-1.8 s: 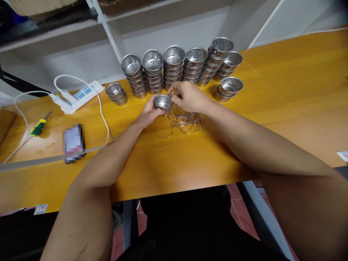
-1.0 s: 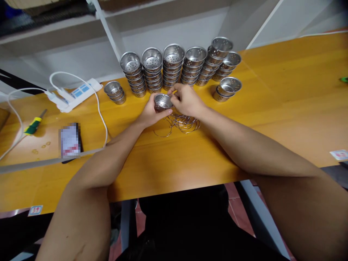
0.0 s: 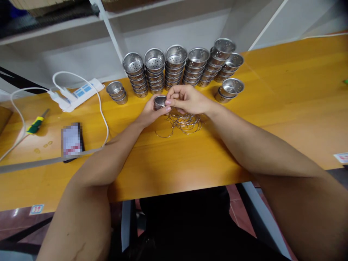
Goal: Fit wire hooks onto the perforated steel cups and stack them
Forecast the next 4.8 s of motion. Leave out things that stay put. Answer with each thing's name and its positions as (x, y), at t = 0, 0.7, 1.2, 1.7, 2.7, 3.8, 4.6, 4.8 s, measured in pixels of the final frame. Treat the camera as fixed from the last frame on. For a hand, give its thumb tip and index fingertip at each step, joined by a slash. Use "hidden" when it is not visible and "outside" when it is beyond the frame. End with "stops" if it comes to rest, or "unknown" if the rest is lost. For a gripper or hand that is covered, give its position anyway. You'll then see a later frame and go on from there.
perforated steel cup: (160, 103) (162, 104) (162, 102) (161, 102) (247, 75) hidden (241, 82) (241, 82)
perforated steel cup: (115, 89) (115, 89) (115, 89) (115, 89) (115, 89) (114, 87) (113, 87) (99, 74)
curved wire hook: (165, 102) (165, 103) (169, 96) (165, 101) hidden hidden hidden hidden
left hand: (169, 110)/(164, 101) (172, 113)/(165, 99) (170, 111)/(163, 96) (170, 112)/(163, 94) (170, 110)/(165, 93) (127, 84)/(117, 84) (126, 82)/(111, 84) (112, 69)/(111, 75)
right hand: (163, 105)/(168, 102) (162, 106)/(170, 104) (164, 98)/(168, 95) (171, 109)/(163, 108) (236, 84)/(242, 76) (212, 90)/(211, 82) (189, 113)/(187, 117) (189, 110)/(187, 113)

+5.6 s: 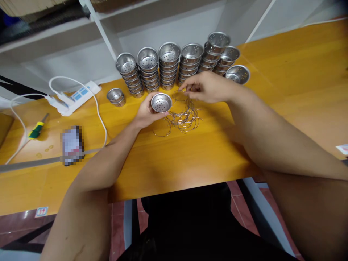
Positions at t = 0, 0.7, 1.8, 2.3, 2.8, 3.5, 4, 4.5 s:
curved wire hook: (180, 93) (170, 95) (168, 98) (168, 100) (161, 105) (162, 105) (162, 106) (162, 100)
left hand: (166, 117)/(160, 95) (168, 118)/(161, 99) (170, 119)/(162, 97) (172, 118)/(163, 98) (167, 111)/(162, 104) (170, 117)/(163, 101) (170, 116)/(163, 100) (168, 113)/(159, 94)
right hand: (179, 98)/(177, 95) (164, 98)/(169, 97) (163, 102)/(163, 99) (161, 103)/(162, 98) (160, 110)/(162, 104) (157, 110)/(166, 104) (158, 111)/(166, 105) (160, 107)/(160, 105)

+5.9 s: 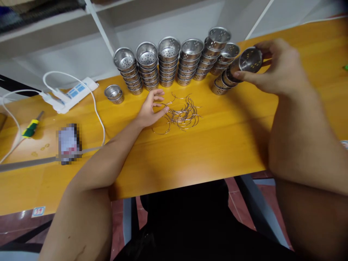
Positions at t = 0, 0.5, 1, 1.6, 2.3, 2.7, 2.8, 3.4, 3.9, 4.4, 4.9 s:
perforated steel cup: (235, 71) (235, 71) (235, 71) (235, 71) (235, 71) (235, 71) (237, 76) (257, 69) stops
perforated steel cup: (249, 62) (245, 67) (241, 68) (239, 69) (242, 67) (241, 67) (241, 67) (263, 59) (266, 58) stops
short stack of steel cups: (223, 83) (223, 83) (223, 83) (223, 83) (223, 83) (223, 83) (229, 86) (246, 80) stops
left hand: (167, 110)/(162, 93) (168, 110)/(163, 94) (168, 110)/(164, 95) (167, 110)/(164, 96) (167, 110)/(165, 97) (167, 110)/(165, 97) (166, 110)/(165, 97) (166, 108)/(164, 97) (104, 78)/(86, 66) (123, 97)/(105, 86) (127, 94)/(108, 86)
right hand: (231, 82)/(246, 52) (221, 89)/(247, 44) (224, 90)/(233, 49) (226, 88)/(230, 54) (227, 89)/(252, 39) unknown

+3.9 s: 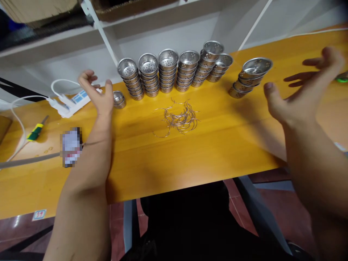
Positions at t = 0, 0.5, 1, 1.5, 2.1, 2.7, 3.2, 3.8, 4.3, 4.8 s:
perforated steel cup: (118, 98) (113, 97) (115, 95) (123, 74) (162, 103) (162, 103) (160, 106) stops
curved wire hook: hidden hidden hidden hidden hidden (178, 104) (175, 103) (168, 95) (166, 98) (165, 98)
left hand: (108, 86)/(92, 74) (125, 103)/(109, 93) (129, 100)/(111, 92) (145, 97)/(125, 66) (168, 113)/(159, 94) (167, 115)/(159, 96) stops
right hand: (251, 86)/(303, 53) (231, 102)/(230, 94) (184, 121)/(180, 119) (183, 118)/(183, 121) (175, 119)/(174, 122) (178, 106)/(179, 106) (173, 109)/(174, 105) (164, 97)/(165, 95) (163, 102)/(163, 100) (160, 103)/(161, 98)

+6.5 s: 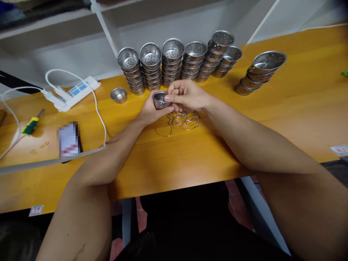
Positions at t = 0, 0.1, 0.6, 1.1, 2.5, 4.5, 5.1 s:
perforated steel cup: (160, 100) (161, 100) (161, 100) (159, 97) (159, 97) (225, 94) (225, 94)
perforated steel cup: (119, 96) (119, 96) (119, 96) (119, 96) (119, 96) hidden (151, 77)
left hand: (173, 112)/(164, 96) (173, 111)/(165, 96) (173, 111)/(164, 96) (170, 108)/(160, 87) (170, 108)/(160, 87) unknown
right hand: (163, 102)/(168, 98) (164, 102)/(168, 98) (164, 102)/(168, 101) (162, 100)/(164, 98) (160, 108)/(155, 103) (194, 114)/(183, 112) (188, 112)/(186, 115)

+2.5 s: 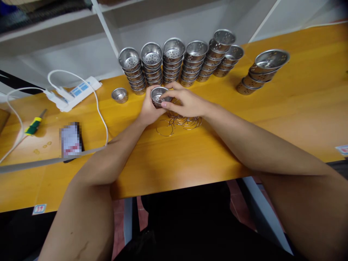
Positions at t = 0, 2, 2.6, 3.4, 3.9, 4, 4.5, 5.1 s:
perforated steel cup: (160, 96) (226, 93) stops
perforated steel cup: (120, 95) hidden (152, 77) (160, 97) stops
curved wire hook: hidden hidden hidden (191, 99) (191, 95) (189, 95) (177, 94) (165, 90)
right hand: (161, 108)/(156, 103) (195, 114)/(184, 112) (189, 112)/(187, 115) (190, 104)/(189, 100) (191, 97)/(189, 100) (190, 98)/(187, 97) (174, 95)/(180, 98) (157, 90)/(164, 92)

